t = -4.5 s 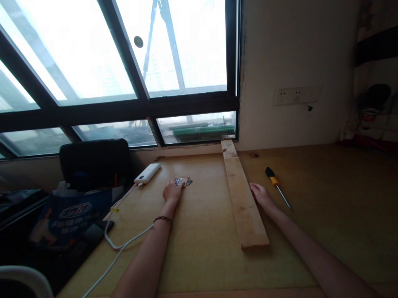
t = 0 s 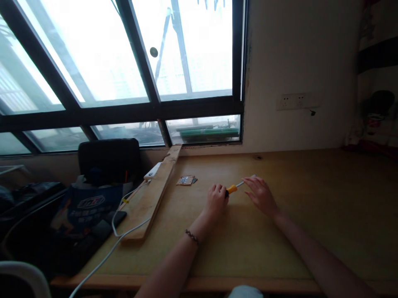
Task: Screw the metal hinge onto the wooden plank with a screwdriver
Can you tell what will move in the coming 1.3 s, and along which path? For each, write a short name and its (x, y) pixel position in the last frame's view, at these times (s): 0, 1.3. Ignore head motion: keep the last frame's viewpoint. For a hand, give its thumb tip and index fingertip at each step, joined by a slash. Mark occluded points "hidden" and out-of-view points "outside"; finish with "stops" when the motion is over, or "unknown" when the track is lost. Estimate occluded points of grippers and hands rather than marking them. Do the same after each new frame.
yellow and black screwdriver: (234, 188) (198, 183)
left hand: (227, 195)/(226, 193) (201, 188)/(194, 186)

